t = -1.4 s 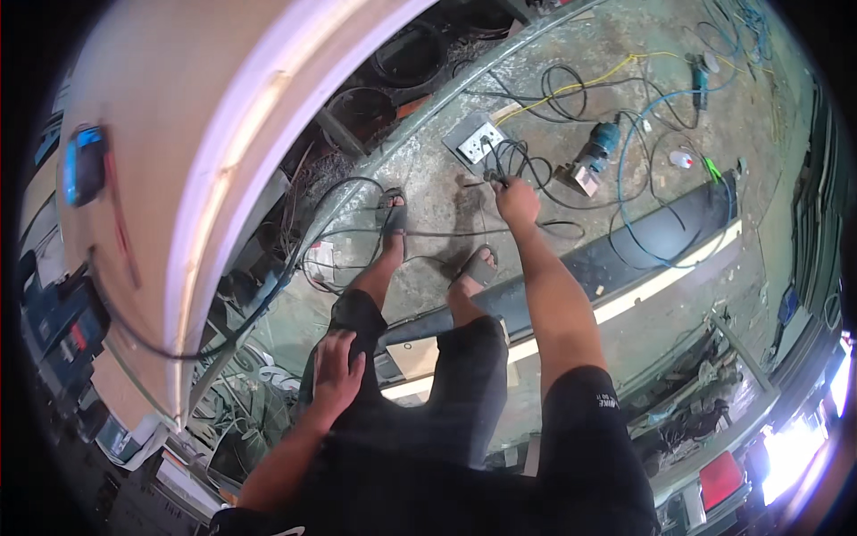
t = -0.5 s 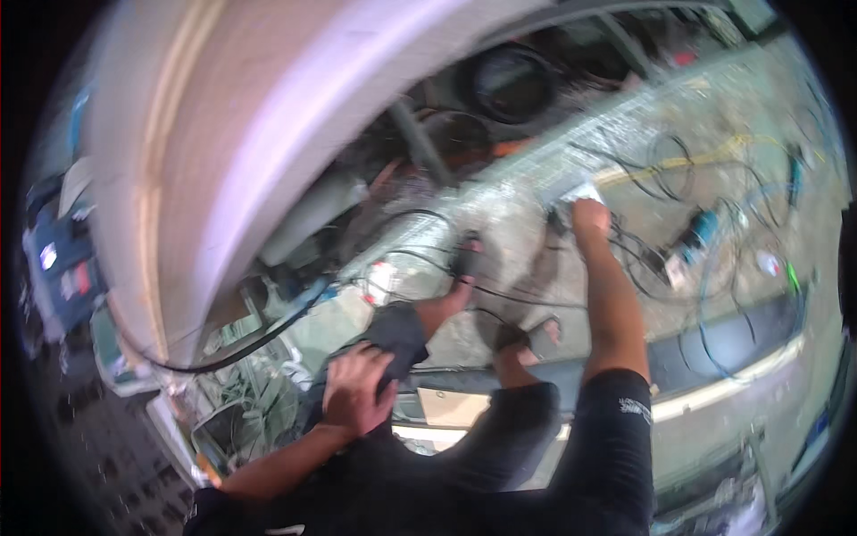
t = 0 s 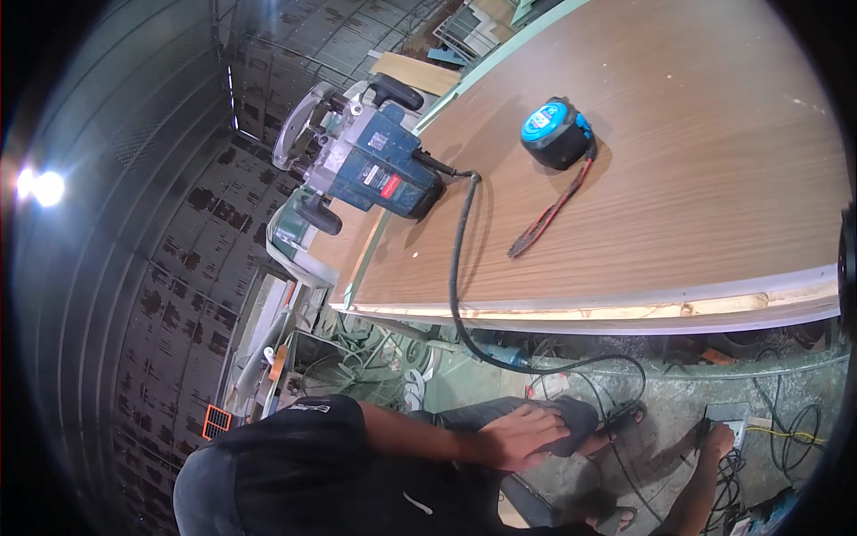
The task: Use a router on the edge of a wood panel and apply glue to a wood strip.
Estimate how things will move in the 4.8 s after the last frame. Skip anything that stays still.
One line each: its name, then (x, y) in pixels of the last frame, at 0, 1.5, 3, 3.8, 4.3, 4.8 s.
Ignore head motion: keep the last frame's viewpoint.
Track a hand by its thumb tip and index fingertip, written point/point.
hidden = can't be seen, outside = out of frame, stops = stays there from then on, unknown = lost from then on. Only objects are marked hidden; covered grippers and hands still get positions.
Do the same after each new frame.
blue and silver plunge router: (368, 154) (368, 154) (368, 154) (369, 144) (378, 152) (392, 153)
wood strip with green edges: (364, 252) (261, 240) (308, 333) (326, 292) (509, 77) (477, 73)
left hand: (542, 456)/(565, 432) (253, 283)/(271, 265) (301, 303)/(317, 301) (338, 220)/(367, 200) (350, 212)/(362, 204) (354, 191)/(363, 191)
right hand: (718, 430)/(718, 433) (246, 273)/(284, 268) (281, 315)/(301, 320) (316, 273)/(338, 286) (440, 93)/(477, 98) (408, 83)/(453, 92)

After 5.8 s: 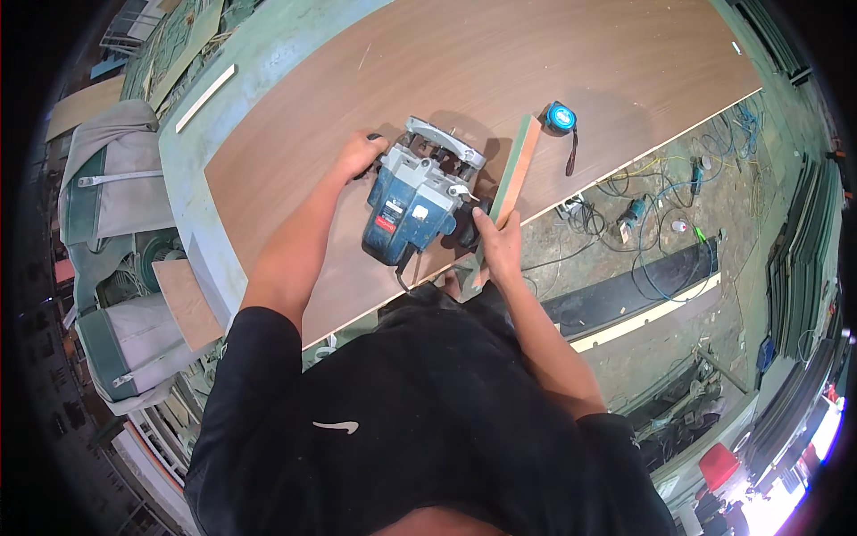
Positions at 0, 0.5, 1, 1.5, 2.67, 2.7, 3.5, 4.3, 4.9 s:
wood strip with green edges: (506, 201) (504, 210) (509, 214) (515, 164) (470, 153) stops
right hand: (477, 212)/(495, 220) (458, 225)/(489, 227) (464, 221)/(485, 217) (522, 189)/(526, 174) (495, 164)/(494, 162) (495, 164)/(493, 162) stops

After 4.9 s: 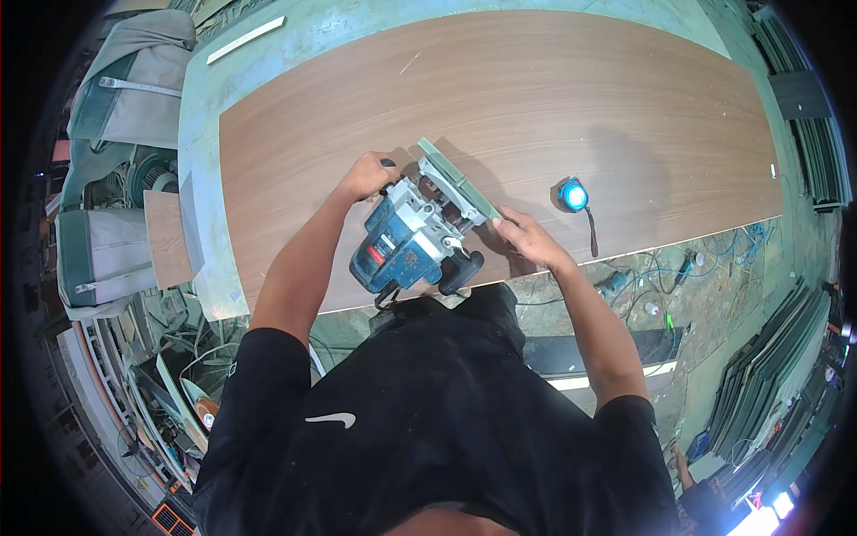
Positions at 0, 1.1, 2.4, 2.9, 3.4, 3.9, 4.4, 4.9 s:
blue and silver plunge router: (415, 232) (416, 229) (419, 220) (420, 223) (419, 222) (420, 223) (410, 208) (392, 205)
wood strip with green edges: (477, 197) (545, 200) (483, 279) (475, 287) (500, 263) (502, 262) (519, 245) (498, 216)
left hand: (396, 174)/(395, 176) (397, 174)/(392, 173) (407, 160)/(397, 173) (406, 162)/(399, 171) (406, 160)/(398, 169) (408, 161)/(401, 171) (382, 160)/(381, 171) (358, 164)/(360, 173)
right hand: (495, 222)/(495, 209) (557, 230)/(549, 232) (447, 263)/(467, 273) (443, 267)/(462, 264) (443, 267)/(479, 266) (466, 264)/(472, 259) (490, 266)/(509, 265) (413, 252)/(424, 243)

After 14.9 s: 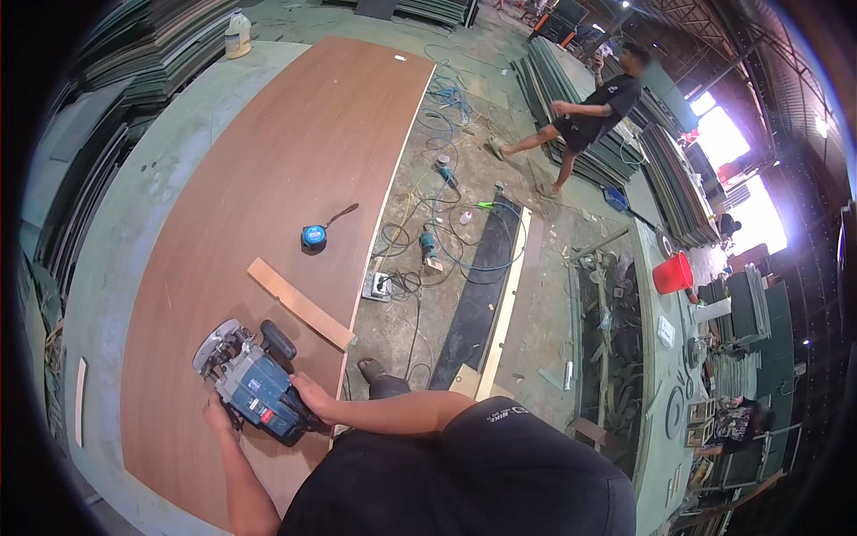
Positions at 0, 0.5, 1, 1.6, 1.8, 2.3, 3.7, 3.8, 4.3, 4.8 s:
blue and silver plunge router: (252, 382) (261, 377) (264, 376) (232, 367) (241, 375) (251, 380) (243, 392) stops
wood strip with green edges: (301, 304) (301, 304) (301, 304) (301, 304) (301, 304) (299, 301) (258, 371) (258, 371) (257, 372) (274, 380)
left hand: (213, 390)/(226, 396) (220, 388)/(229, 393) (214, 386)/(223, 390) (189, 401)/(192, 401) (198, 412)/(205, 413) (226, 432)/(234, 434) (202, 356)/(214, 354) stops
right hand: (290, 373)/(285, 384) (304, 355)/(305, 354) (273, 320)/(275, 333) (260, 329)/(259, 321) (271, 336)/(262, 324) (317, 325)/(324, 295) (323, 415)/(297, 366) (325, 417)/(299, 366) (325, 416)/(299, 366) (312, 341)/(301, 305)

